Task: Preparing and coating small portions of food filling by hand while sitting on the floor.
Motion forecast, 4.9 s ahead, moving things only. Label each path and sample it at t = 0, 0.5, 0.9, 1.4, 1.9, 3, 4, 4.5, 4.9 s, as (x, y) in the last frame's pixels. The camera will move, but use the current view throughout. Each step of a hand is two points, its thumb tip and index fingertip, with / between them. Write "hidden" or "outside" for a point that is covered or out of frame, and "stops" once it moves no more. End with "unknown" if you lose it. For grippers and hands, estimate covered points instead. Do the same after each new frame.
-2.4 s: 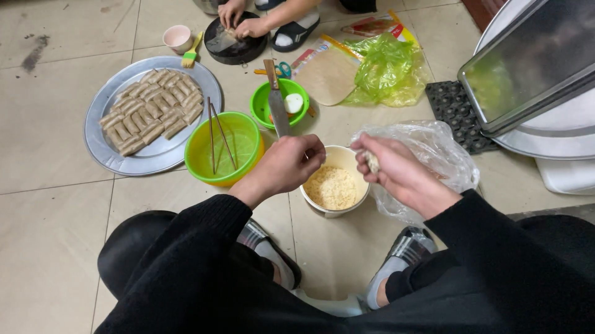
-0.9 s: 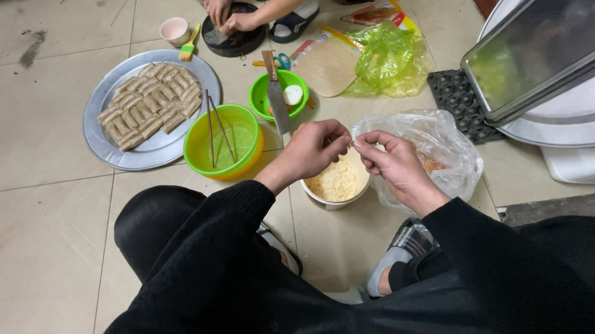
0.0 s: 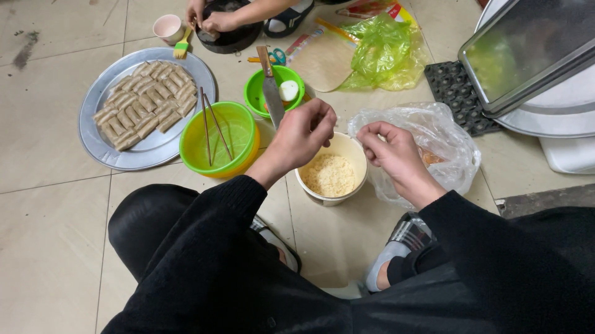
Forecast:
small pale lump of food filling: hidden hidden hidden hidden (363, 154) (365, 163) (366, 159) (365, 166) (365, 164)
left hand: (333, 122)/(335, 127) (338, 135)/(339, 138) (338, 135)/(338, 139) (337, 137)/(338, 134) (344, 148)/(342, 144) (333, 126)/(335, 126) (343, 145)/(347, 139) (339, 144)/(341, 142) (334, 133)/(337, 132)
right hand: (361, 136)/(358, 138) (351, 140)/(348, 138) (357, 132)/(355, 133) (356, 128)/(356, 132) (364, 121)/(346, 126) (349, 141)/(347, 143) (369, 121)/(352, 130) (350, 142)/(345, 145) (349, 142)/(346, 146)

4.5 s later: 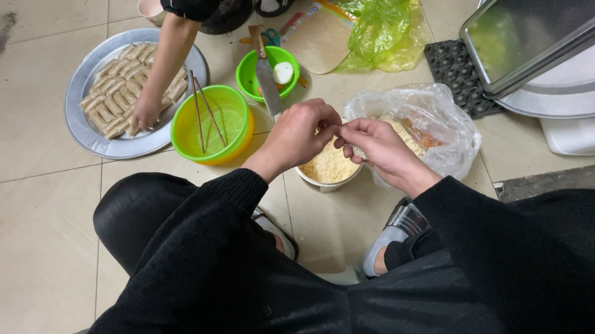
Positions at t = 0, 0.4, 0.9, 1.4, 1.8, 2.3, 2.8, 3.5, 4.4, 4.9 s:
left hand: (332, 131)/(334, 129) (327, 120)/(329, 118) (329, 117)/(333, 115) (333, 124)/(333, 121) (327, 112)/(328, 112) (333, 126)/(333, 124) (330, 118)/(328, 118) (332, 125)/(333, 120) (332, 123)/(329, 120) (329, 120)/(326, 120)
right hand: (344, 129)/(338, 131) (342, 128)/(340, 132) (348, 128)/(339, 123) (343, 127)/(342, 128) (345, 127)/(343, 128) (342, 129)/(341, 129) (350, 125)/(348, 124) (342, 128)/(341, 128) (339, 133)/(338, 132) (345, 123)/(342, 124)

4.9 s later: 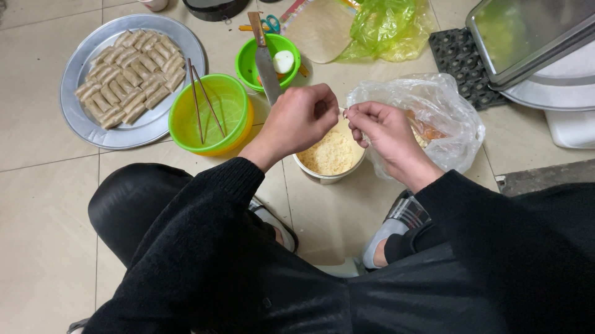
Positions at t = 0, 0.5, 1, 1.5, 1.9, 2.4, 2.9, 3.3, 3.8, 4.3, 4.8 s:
left hand: (334, 112)/(331, 112) (338, 122)/(333, 120) (336, 117)/(332, 120) (337, 123)/(332, 121) (336, 119)/(328, 123) (337, 125)/(336, 125) (335, 116)/(333, 117) (331, 112)/(330, 115) (337, 122)/(334, 123) (334, 110)/(330, 111) (336, 120)/(332, 121)
right hand: (350, 115)/(346, 117) (347, 114)/(346, 117) (355, 109)/(351, 114) (355, 111)/(345, 116) (358, 117)/(345, 113) (350, 124)/(341, 102) (343, 126)/(338, 127) (346, 120)/(345, 116) (344, 119)/(346, 119) (356, 114)/(354, 117) (357, 113)/(354, 117)

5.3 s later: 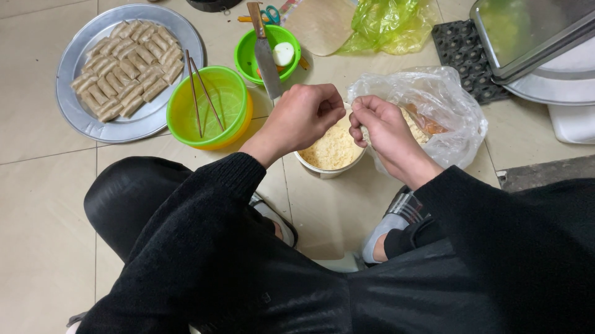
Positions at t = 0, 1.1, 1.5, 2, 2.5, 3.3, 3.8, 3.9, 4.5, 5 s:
left hand: (336, 116)/(335, 113) (330, 106)/(327, 107) (325, 104)/(324, 108) (341, 121)/(342, 110) (347, 134)/(341, 129) (336, 119)/(339, 116) (334, 108)/(332, 112) (334, 107)/(333, 111) (339, 112)/(336, 112) (332, 108)/(330, 108)
right hand: (356, 106)/(351, 109) (351, 109)/(350, 114) (359, 104)/(356, 111) (374, 87)/(355, 100) (371, 91)/(341, 108) (351, 116)/(345, 108) (358, 115)/(350, 109) (359, 112)/(349, 109) (348, 113)/(346, 115) (347, 113)/(346, 118)

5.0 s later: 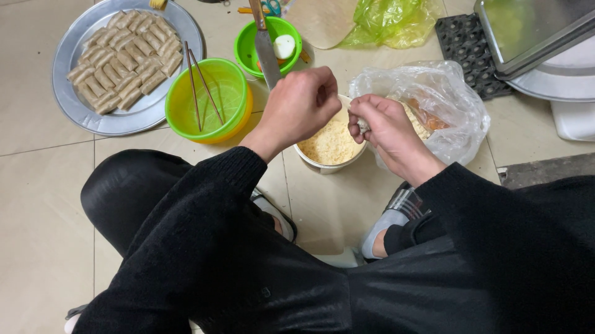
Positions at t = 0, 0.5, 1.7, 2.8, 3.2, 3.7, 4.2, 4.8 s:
left hand: (334, 100)/(332, 100) (339, 106)/(337, 102) (341, 112)/(336, 112) (343, 102)/(339, 102) (346, 105)/(341, 108) (341, 99)/(337, 102) stops

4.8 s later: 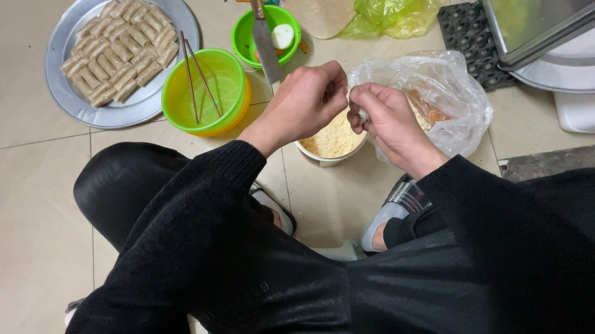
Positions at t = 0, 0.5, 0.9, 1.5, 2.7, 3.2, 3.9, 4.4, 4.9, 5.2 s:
left hand: (345, 96)/(339, 96) (341, 94)/(338, 96) (345, 98)/(339, 99) (343, 96)/(340, 97) (332, 91)/(327, 92) (340, 103)/(338, 98) (335, 100)/(336, 94) (352, 112)/(351, 106) (341, 96)/(340, 98) (334, 85)/(335, 87)
right hand: (351, 93)/(349, 100) (355, 95)/(350, 100) (357, 97)/(353, 104) (357, 97)/(353, 100) (359, 87)/(354, 95) (356, 90)/(351, 96) (355, 98)/(353, 98) (383, 69)/(350, 87) (361, 93)/(354, 84) (366, 98)/(356, 87)

